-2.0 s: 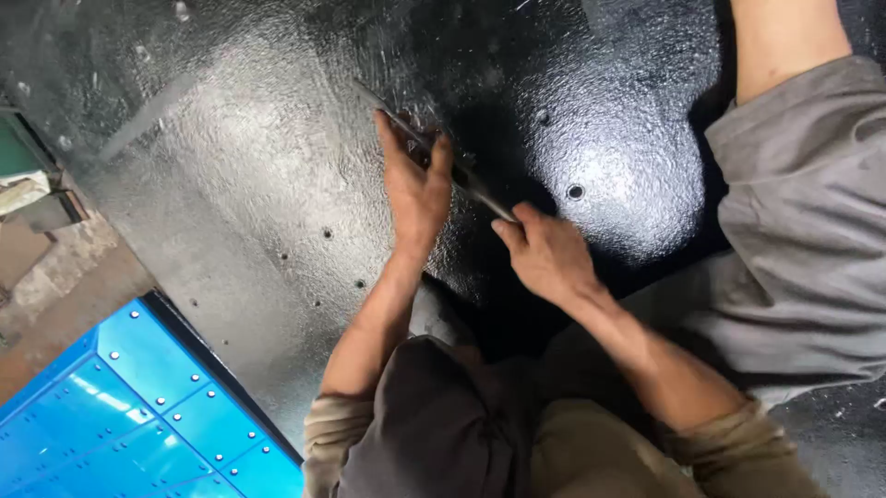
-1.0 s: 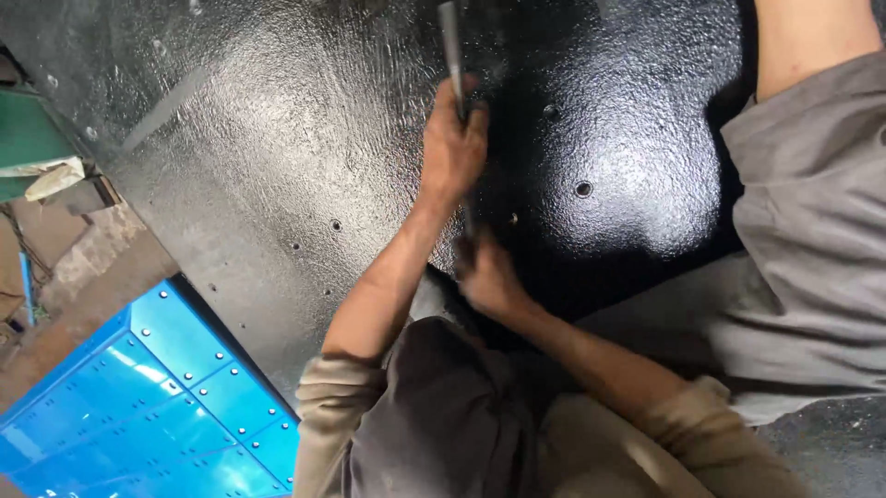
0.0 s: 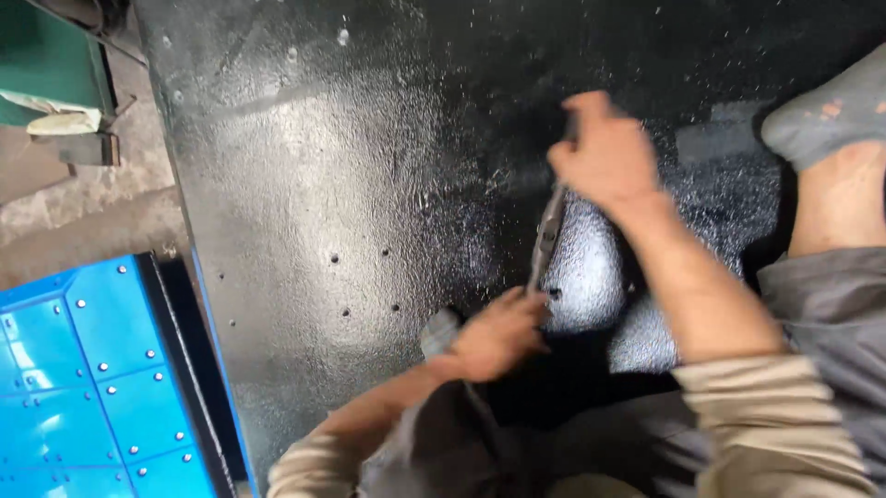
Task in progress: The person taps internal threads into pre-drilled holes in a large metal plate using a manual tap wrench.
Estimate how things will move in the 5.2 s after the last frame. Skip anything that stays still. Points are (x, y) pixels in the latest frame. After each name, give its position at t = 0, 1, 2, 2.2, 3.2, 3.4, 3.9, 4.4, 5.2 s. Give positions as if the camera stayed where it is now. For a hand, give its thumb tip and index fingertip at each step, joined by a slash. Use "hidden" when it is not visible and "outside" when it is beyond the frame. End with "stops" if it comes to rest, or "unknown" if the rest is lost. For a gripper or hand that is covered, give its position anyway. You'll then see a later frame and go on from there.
steel tap wrench with tap: (551, 225) (573, 234) (563, 235) (595, 227) (571, 233) (552, 234) (540, 233) (544, 238) (540, 247)
left hand: (531, 343)/(542, 326) (490, 277)/(493, 259) (526, 151)/(516, 131) (669, 153)/(648, 147) (576, 353)/(578, 343) (495, 326)/(504, 301) (542, 124)/(530, 101) (482, 144)/(473, 147) (432, 274)/(432, 260)
right hand: (568, 145)/(580, 100) (609, 210)/(625, 187) (582, 309)/(596, 301) (549, 373)/(546, 346) (597, 253)/(597, 216) (608, 222)/(611, 175) (531, 332)/(562, 310) (596, 295)/(598, 302) (571, 245)/(596, 223)

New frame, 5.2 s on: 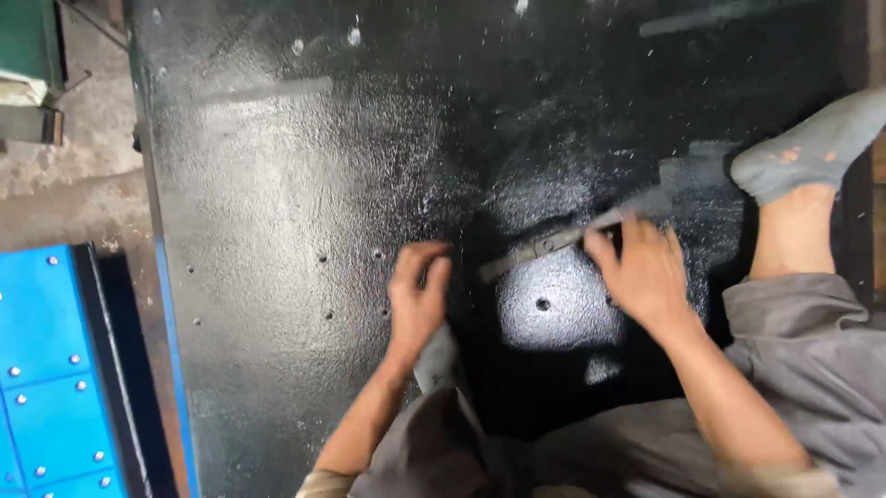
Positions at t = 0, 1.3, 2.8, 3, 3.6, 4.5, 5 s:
steel tap wrench with tap: (545, 245) (551, 250) (578, 247) (578, 248) (604, 251) (664, 246) (654, 246)
left hand: (440, 261)/(442, 247) (489, 251)/(478, 222) (534, 291)/(541, 251) (551, 300)/(557, 275) (515, 308)/(513, 287) stops
right hand: (577, 245)/(601, 227) (580, 294)/(564, 285) (591, 267)/(553, 252) (577, 254)/(574, 226) (584, 261)/(585, 245) (634, 238)/(650, 234) (635, 256)/(634, 243)

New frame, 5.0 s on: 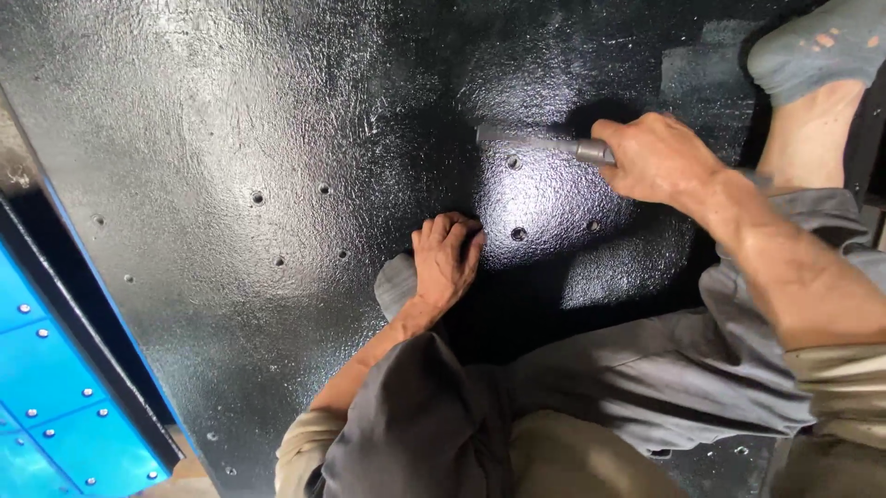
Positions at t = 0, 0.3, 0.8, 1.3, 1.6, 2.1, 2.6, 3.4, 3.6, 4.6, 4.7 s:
steel tap wrench with tap: (626, 156) (627, 155) (625, 158) (619, 162) (616, 160) (607, 175) (553, 137) (521, 105) (540, 109) (531, 123) (524, 112)
left hand: (482, 237)/(478, 224) (603, 264)/(601, 241) (608, 262)/(612, 265) (516, 166)/(521, 164) (581, 226)/(582, 226) (544, 270)/(555, 281) outside/(543, 27) (612, 108)/(620, 100) (597, 155)/(591, 153) (547, 104)/(522, 81) (541, 111)/(527, 87)
right hand: (605, 170)/(603, 155) (598, 145)/(615, 136) (659, 162)/(611, 128) (612, 181)/(638, 160) (590, 173)/(637, 172) (608, 152)/(626, 105) (549, 231)/(556, 221) (655, 94)/(683, 50) (651, 112)/(640, 103) (602, 155)/(599, 149) (645, 133)/(647, 117)

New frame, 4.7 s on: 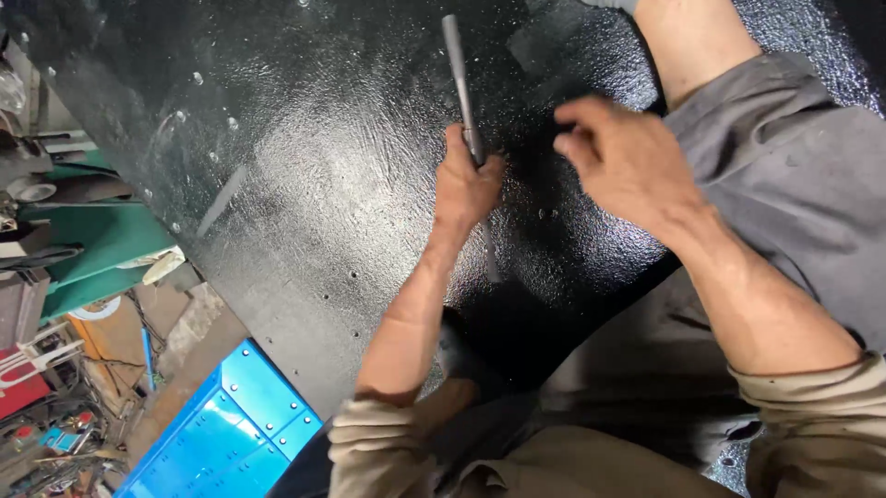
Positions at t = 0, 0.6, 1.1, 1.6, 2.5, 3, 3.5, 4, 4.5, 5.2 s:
steel tap wrench with tap: (478, 163) (488, 175) (482, 164) (492, 171) (514, 168) (495, 163) (507, 164) (495, 169) (489, 166) (493, 155)
left hand: (491, 154)/(469, 141) (497, 176)/(503, 166) (471, 145)/(468, 155) (498, 153)/(473, 142) (509, 182)/(507, 142) (495, 179)/(479, 132) (515, 154)/(493, 133) (501, 184)/(525, 143) (464, 151)/(393, 165) (502, 149)/(494, 115)
right hand: (559, 142)/(562, 120) (543, 178)/(548, 170) (548, 168)/(549, 168) (577, 130)/(572, 100) (567, 148)/(543, 119) (559, 187)/(572, 180) (559, 176)/(567, 147) (572, 153)/(546, 139) (567, 168)/(557, 159) (553, 154)/(535, 114)

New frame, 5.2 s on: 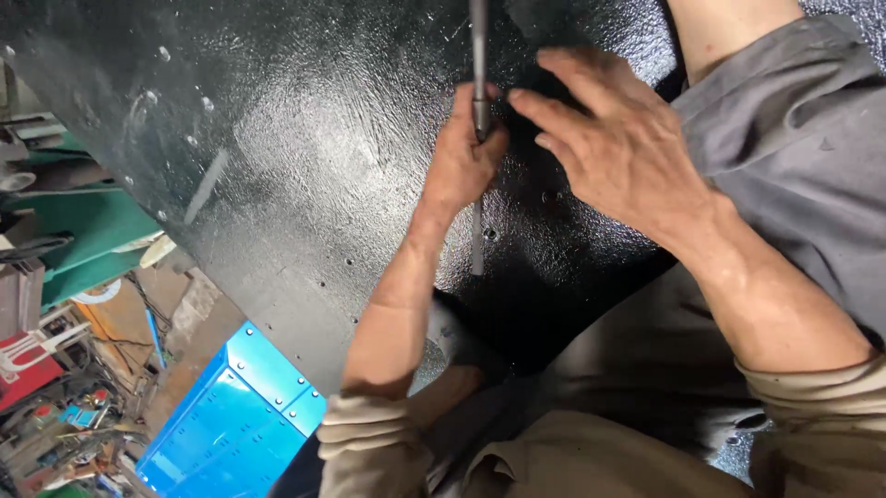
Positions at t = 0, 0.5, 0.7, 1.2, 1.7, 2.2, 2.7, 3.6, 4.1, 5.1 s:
steel tap wrench with tap: (480, 141) (485, 147) (476, 154) (474, 150) (472, 146) (479, 147) (478, 163) (492, 152) (487, 150) (476, 146)
left hand: (489, 133)/(480, 97) (498, 164)/(512, 106) (505, 175)/(505, 117) (466, 115)/(413, 126) (482, 121)/(440, 76) (515, 165)/(514, 99) (445, 39)/(417, 13) (529, 142)/(528, 114) (483, 120)/(439, 130) (479, 160)/(503, 120)
right hand: (540, 144)/(518, 100) (533, 127)/(530, 107) (532, 127)/(539, 121) (529, 168)/(546, 159) (540, 135)/(535, 94) (562, 148)/(562, 135) (516, 237)/(524, 217) (543, 144)/(538, 106) (539, 172)/(561, 165) (545, 132)/(538, 118)

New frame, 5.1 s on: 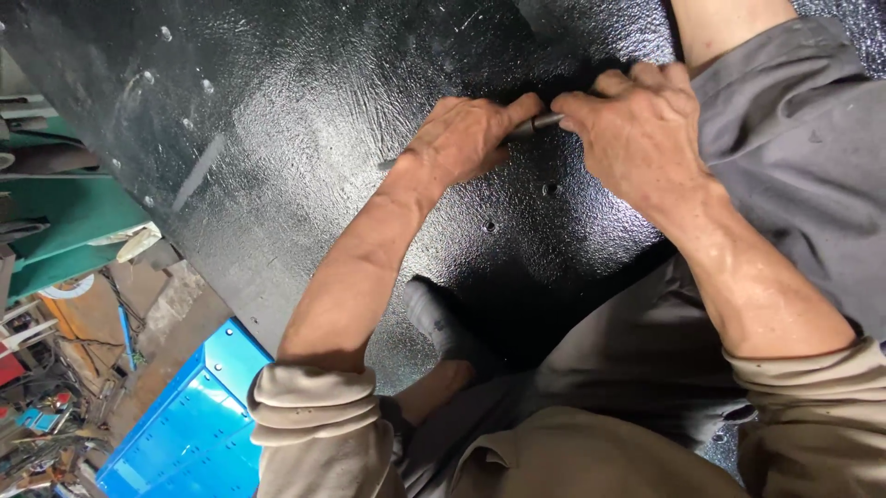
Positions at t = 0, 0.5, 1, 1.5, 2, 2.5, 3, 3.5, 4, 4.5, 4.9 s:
left hand: (499, 149)/(527, 109) (483, 139)/(435, 135) (517, 110)/(484, 104) (516, 142)/(505, 88) (493, 156)/(505, 85) (641, 77)/(608, 52) (382, 157)/(377, 139) (624, 236)/(617, 197) (428, 36)/(419, 19) (421, 208)/(403, 176) (616, 68)/(608, 62)
right hand: (570, 123)/(564, 109) (572, 133)/(570, 122) (568, 146)/(572, 112) (563, 116)/(527, 80) (568, 142)/(592, 139) (501, 323)/(488, 303) (576, 112)/(574, 76) (573, 115)/(573, 69) (535, 162)/(543, 148) (656, 55)/(660, 17) (636, 56)/(649, 5)

